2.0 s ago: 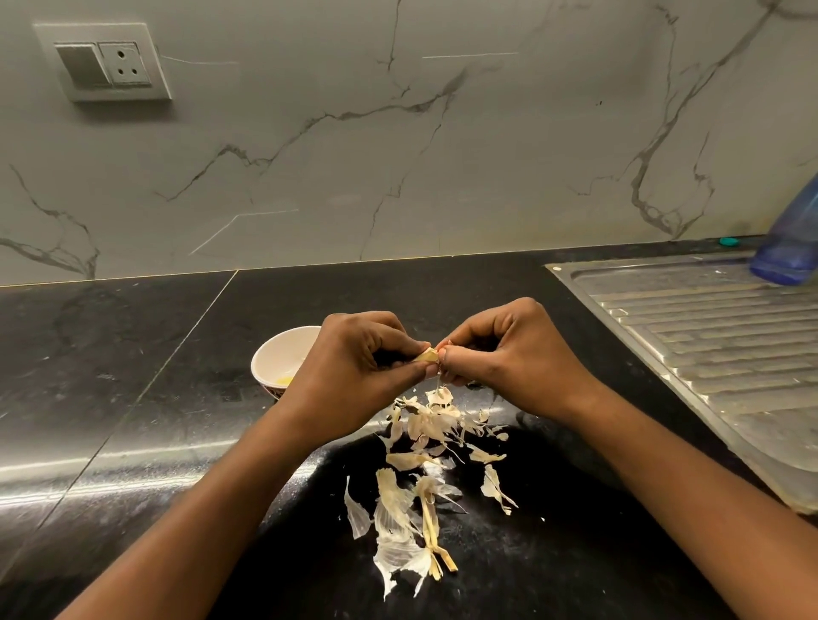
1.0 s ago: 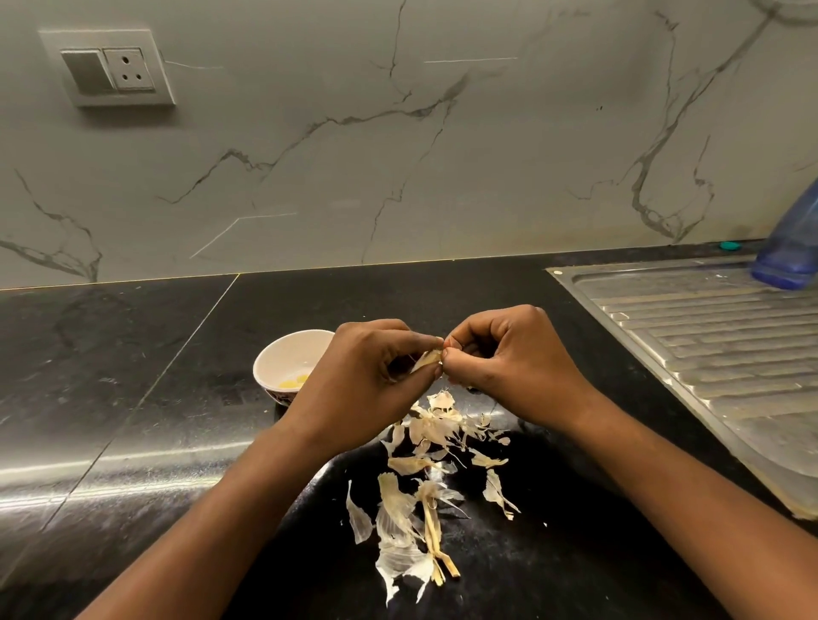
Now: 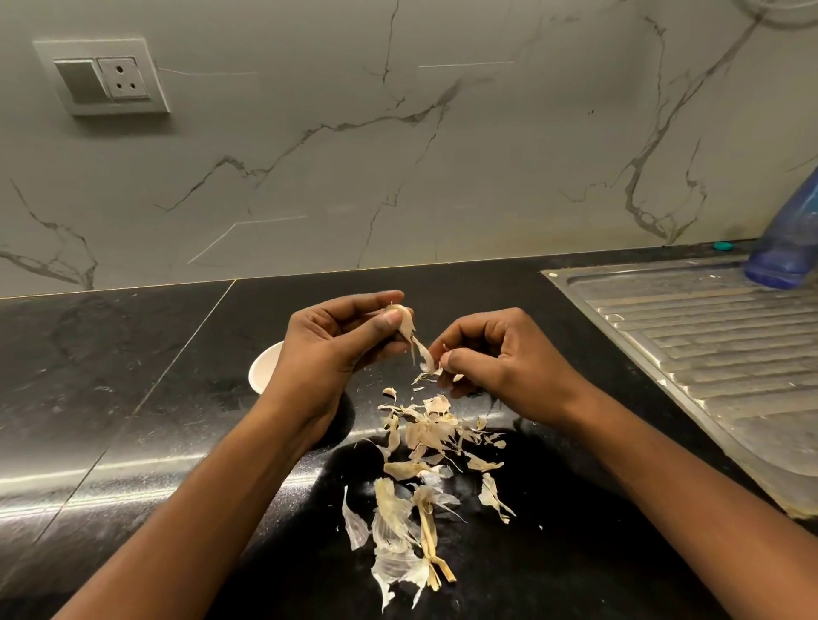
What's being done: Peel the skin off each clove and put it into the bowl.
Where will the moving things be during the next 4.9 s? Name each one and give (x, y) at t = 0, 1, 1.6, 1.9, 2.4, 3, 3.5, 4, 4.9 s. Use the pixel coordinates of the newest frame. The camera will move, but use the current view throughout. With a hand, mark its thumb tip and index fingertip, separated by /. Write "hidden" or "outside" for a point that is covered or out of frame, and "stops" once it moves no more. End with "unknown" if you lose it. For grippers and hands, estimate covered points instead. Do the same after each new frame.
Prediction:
plump garlic clove: (403, 320) (428, 344) (425, 356) (417, 372) (417, 356) (428, 350) (431, 357) (429, 355) (417, 344)
left hand: (392, 324)/(396, 300) (410, 353)/(418, 332) (409, 358)/(422, 341) (401, 366)/(420, 355) (401, 350)/(412, 343) (419, 359)/(434, 337) (418, 362)/(435, 342) (419, 362)/(435, 340) (408, 347)/(412, 329)
right hand: (449, 354)/(438, 363) (439, 347)/(438, 353) (436, 359)/(448, 378) (427, 376)/(434, 391) (436, 366)/(429, 356) (439, 353)/(438, 351) (434, 360)/(434, 362) (435, 361)/(436, 362) (451, 345)/(440, 336)

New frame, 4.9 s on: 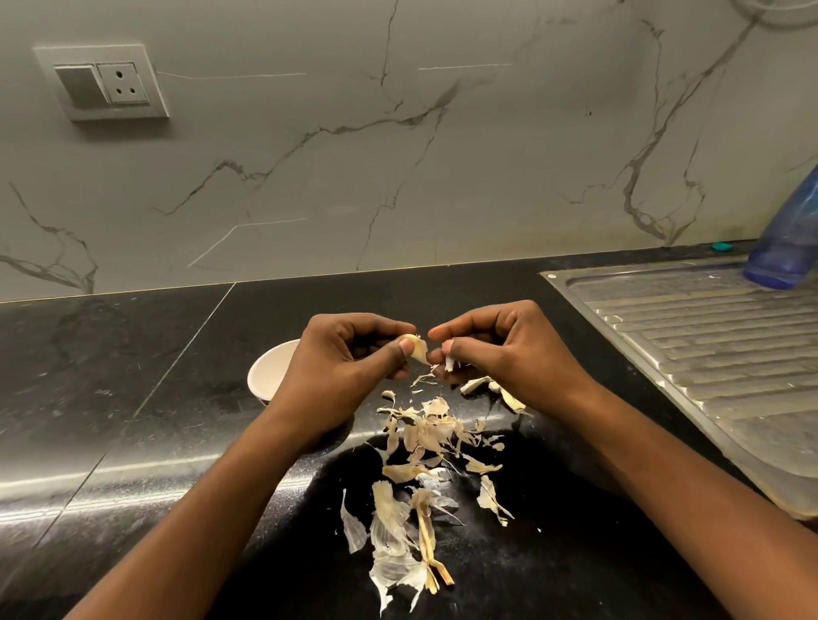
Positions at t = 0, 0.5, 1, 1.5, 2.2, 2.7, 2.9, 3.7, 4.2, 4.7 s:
plump garlic clove: (415, 346) (417, 345) (415, 340) (409, 329) (411, 337) (418, 363) (420, 372) (416, 353) (415, 345) (422, 354)
left hand: (406, 349)/(410, 332) (408, 350)/(411, 333) (409, 349)/(408, 328) (398, 337)/(401, 319) (409, 352)/(409, 324) (418, 375)/(427, 349) (418, 381)/(429, 361) (419, 370)/(420, 346) (411, 364)/(416, 325) (418, 369)/(427, 339)
right hand: (449, 347)/(439, 338) (439, 345)/(436, 340) (439, 353)/(432, 337) (449, 343)/(446, 338) (435, 356)/(429, 351) (431, 371)/(428, 372) (427, 378)/(430, 384) (430, 358)/(434, 361) (444, 357)/(433, 356) (432, 362)/(436, 361)

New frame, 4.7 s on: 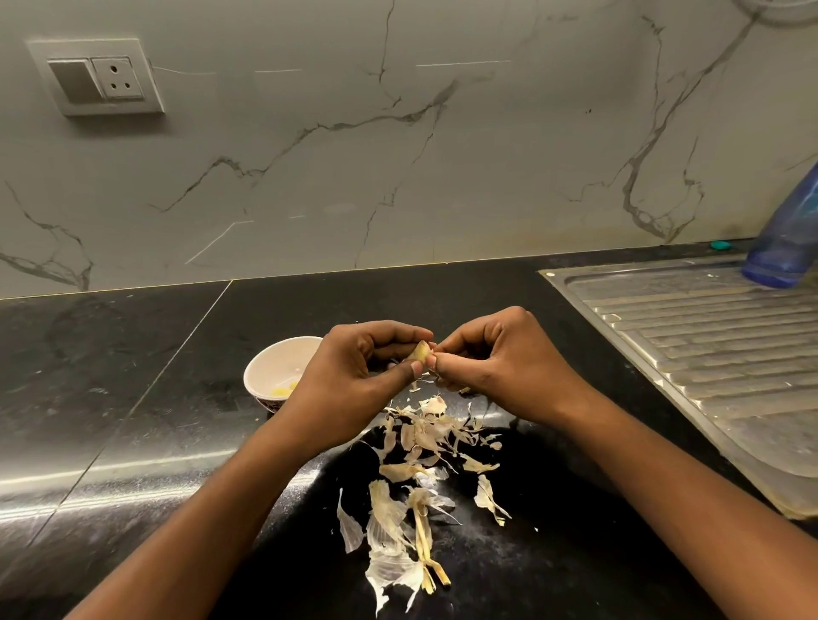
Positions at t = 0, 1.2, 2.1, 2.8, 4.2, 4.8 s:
plump garlic clove: (419, 353) (418, 351) (401, 330) (413, 333) (426, 337) (391, 328)
left hand: (416, 368)/(425, 338) (421, 367)/(422, 341) (399, 338)/(398, 316) (400, 344)/(405, 321) (416, 344)/(418, 331) (380, 322)/(399, 323)
right hand: (429, 360)/(433, 360) (435, 352)/(433, 353) (445, 331)/(446, 339) (438, 346)/(428, 338) (445, 340)/(436, 345) (449, 339)/(438, 350)

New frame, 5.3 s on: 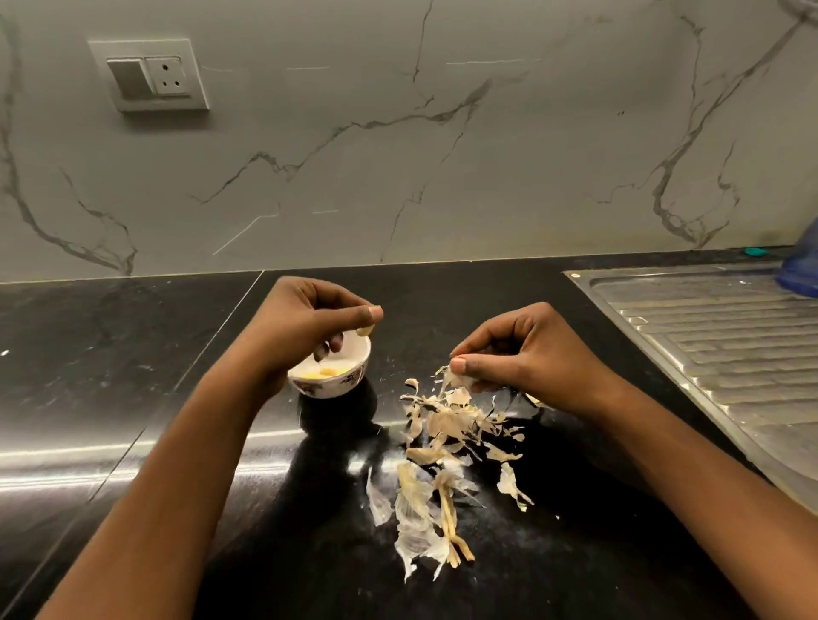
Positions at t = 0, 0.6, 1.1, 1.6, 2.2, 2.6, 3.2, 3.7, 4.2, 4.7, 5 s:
plump garlic clove: (366, 326) (330, 370) stops
small thin garlic clove: hidden hidden (487, 385) (487, 385) (487, 385) (489, 385) (470, 354) (468, 346) (465, 349) stops
left hand: (375, 314)/(371, 318) (343, 349)/(328, 345) (441, 368)/(441, 366) (425, 412)/(445, 420) (446, 378)/(460, 375) (456, 375)/(457, 376) (432, 338)/(443, 363) (452, 352)/(451, 344) (451, 354)/(455, 347) stops
right hand: (461, 363)/(460, 357) (465, 350)/(450, 335) (478, 340)/(456, 314) (500, 331)/(475, 323) (497, 380)/(476, 366) (487, 379)/(480, 375) (475, 356)/(467, 344) (473, 345)/(461, 338) (471, 351)/(464, 350) (467, 358)/(463, 359) (469, 352)/(467, 358)

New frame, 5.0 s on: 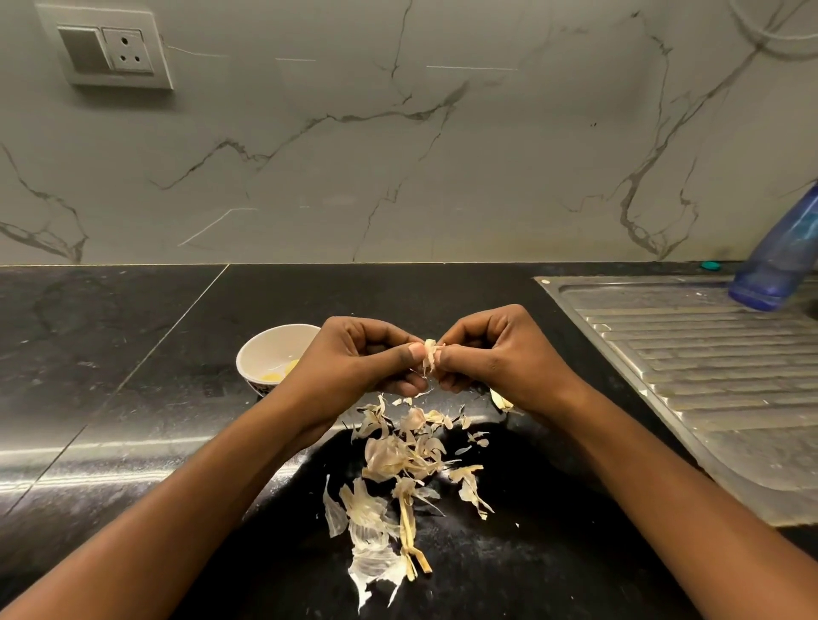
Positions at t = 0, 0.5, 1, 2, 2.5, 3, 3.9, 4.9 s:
small thin garlic clove: (429, 354) (426, 362) (421, 349) (419, 345) (420, 336) (410, 337) (418, 338) (419, 335)
left hand: (416, 357)/(423, 350) (411, 358)/(421, 350) (405, 346)/(416, 337) (404, 348)/(418, 340) (406, 347)/(423, 332) (414, 350)/(420, 333) stops
right hand: (438, 354)/(436, 359) (435, 361)/(431, 364) (445, 353)/(441, 361) (439, 349)/(433, 352) (445, 337)/(436, 343) (435, 346)/(429, 344) (451, 329)/(442, 334) (454, 325)/(446, 328)

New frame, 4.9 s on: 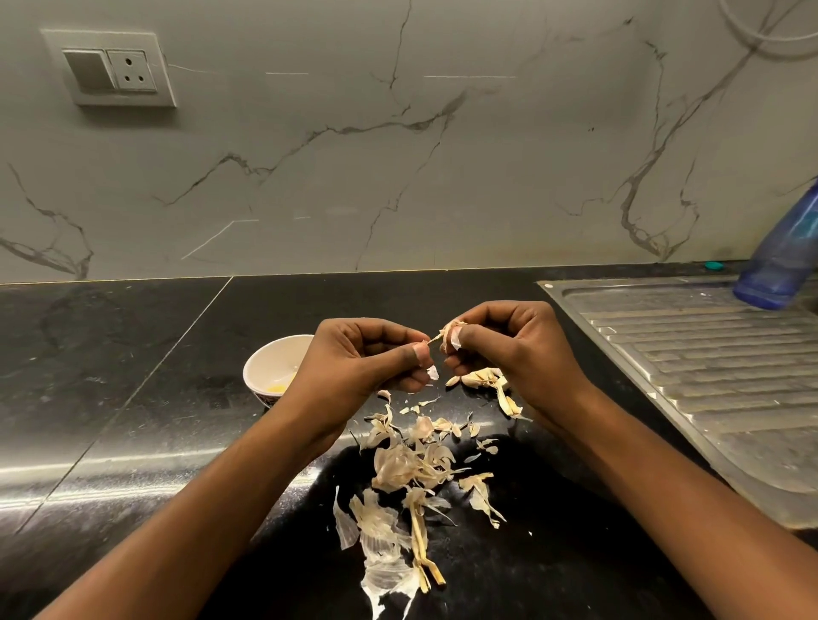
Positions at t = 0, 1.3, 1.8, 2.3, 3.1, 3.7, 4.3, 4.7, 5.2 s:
small thin garlic clove: (427, 345) (429, 368) (429, 367) (427, 348) (423, 352) (424, 365) (418, 353) (390, 333) (311, 351)
left hand: (420, 354)/(424, 344) (415, 366)/(422, 357) (415, 368)/(421, 357) (411, 356)/(422, 337) (409, 361)/(414, 345) (418, 370)/(418, 352) (406, 359)/(412, 338) (383, 333)/(387, 325) (311, 353)/(313, 348)
right hand: (459, 333)/(452, 336) (440, 374)/(433, 368) (439, 369)/(433, 367) (447, 347)/(440, 347) (449, 353)/(441, 344) (436, 370)/(432, 368) (447, 354)/(449, 352) (476, 341)/(450, 332) (454, 378)/(440, 366)

